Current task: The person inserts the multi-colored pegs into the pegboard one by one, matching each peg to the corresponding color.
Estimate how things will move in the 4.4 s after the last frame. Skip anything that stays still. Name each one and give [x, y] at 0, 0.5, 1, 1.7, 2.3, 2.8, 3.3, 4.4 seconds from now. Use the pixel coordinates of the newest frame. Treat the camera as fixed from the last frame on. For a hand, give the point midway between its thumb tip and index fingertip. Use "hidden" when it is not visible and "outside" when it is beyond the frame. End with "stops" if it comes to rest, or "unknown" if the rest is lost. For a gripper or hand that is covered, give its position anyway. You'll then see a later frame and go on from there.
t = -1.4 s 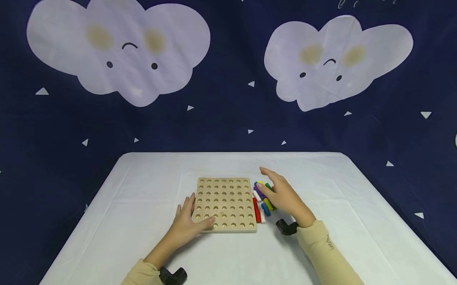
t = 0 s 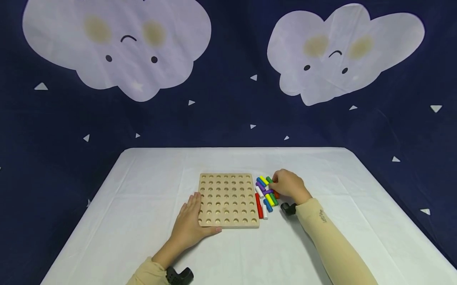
green peg: [269, 180] [269, 178] [269, 179] [269, 170] [260, 164] [245, 170] [241, 172] [241, 172]
right hand: [272, 185] [272, 183] [271, 182] [270, 174] [258, 169] [245, 173] [240, 176] [274, 191]

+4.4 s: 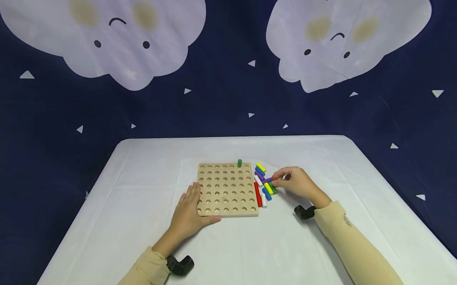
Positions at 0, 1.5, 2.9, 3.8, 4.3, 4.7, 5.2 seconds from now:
green peg: [273, 188] [272, 174] [248, 161] stops
right hand: [273, 182] [272, 178] [247, 164] [264, 164] [265, 168] [265, 169] [262, 166]

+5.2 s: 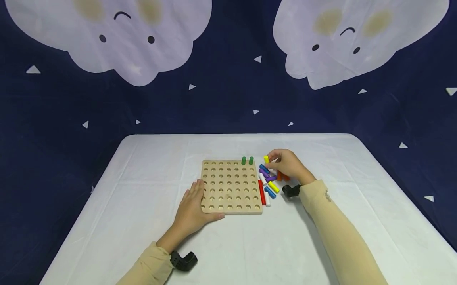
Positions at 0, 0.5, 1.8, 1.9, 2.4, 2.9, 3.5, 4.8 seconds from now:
yellow peg: [266, 160] [248, 163] [244, 166] stops
yellow peg: [273, 187] [273, 187] [273, 187] [273, 187] [272, 185] [274, 186] [274, 184] [253, 164]
right hand: [266, 164] [249, 166] [251, 166] [255, 166] [274, 186] [274, 188] [274, 186] [253, 166]

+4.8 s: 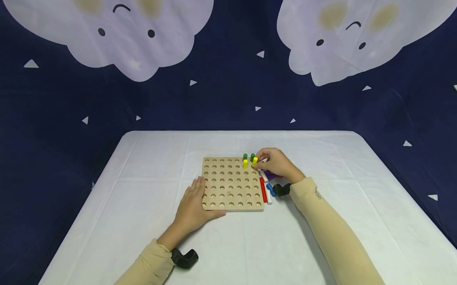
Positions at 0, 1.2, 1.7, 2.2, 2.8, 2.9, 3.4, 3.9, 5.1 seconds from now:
orange peg: hidden [287, 172] [287, 171] [288, 172] [278, 162] [275, 161] [250, 167] [247, 168] [247, 170]
right hand: [255, 164] [277, 162] [289, 174] [288, 174] [277, 165] [274, 165] [250, 169] [247, 172] [281, 169]

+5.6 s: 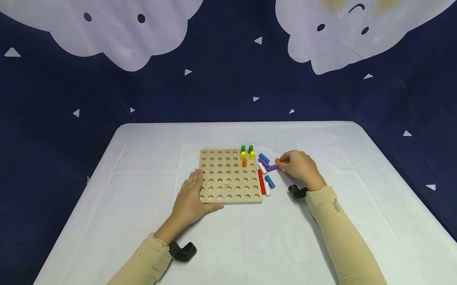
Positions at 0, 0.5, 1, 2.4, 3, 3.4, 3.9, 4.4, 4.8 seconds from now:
orange peg: [278, 163] [281, 163] [276, 155] [253, 162] stops
blue peg: [264, 158] [264, 158] [264, 158] hidden [263, 157] [269, 160] [270, 160] [266, 157] [254, 164]
right hand: [280, 164] [281, 165] [274, 158] [253, 163] [268, 156] [273, 160] [270, 161] [265, 160] [253, 168]

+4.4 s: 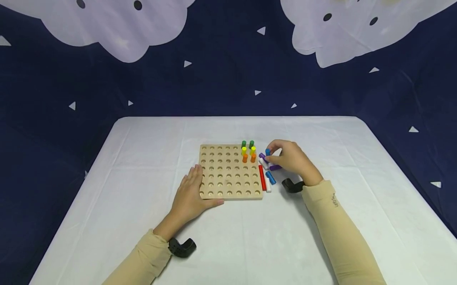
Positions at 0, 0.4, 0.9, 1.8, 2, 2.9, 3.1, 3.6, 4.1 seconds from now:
blue peg: [268, 153] [255, 160] [247, 163] stops
blue peg: [271, 178] [271, 178] [271, 178] [271, 178] [271, 178] [274, 174] [274, 174] [274, 170] [262, 162]
right hand: [267, 156] [254, 164] [245, 168] [252, 166] [263, 168] [275, 176] [274, 176] [273, 172] [263, 166]

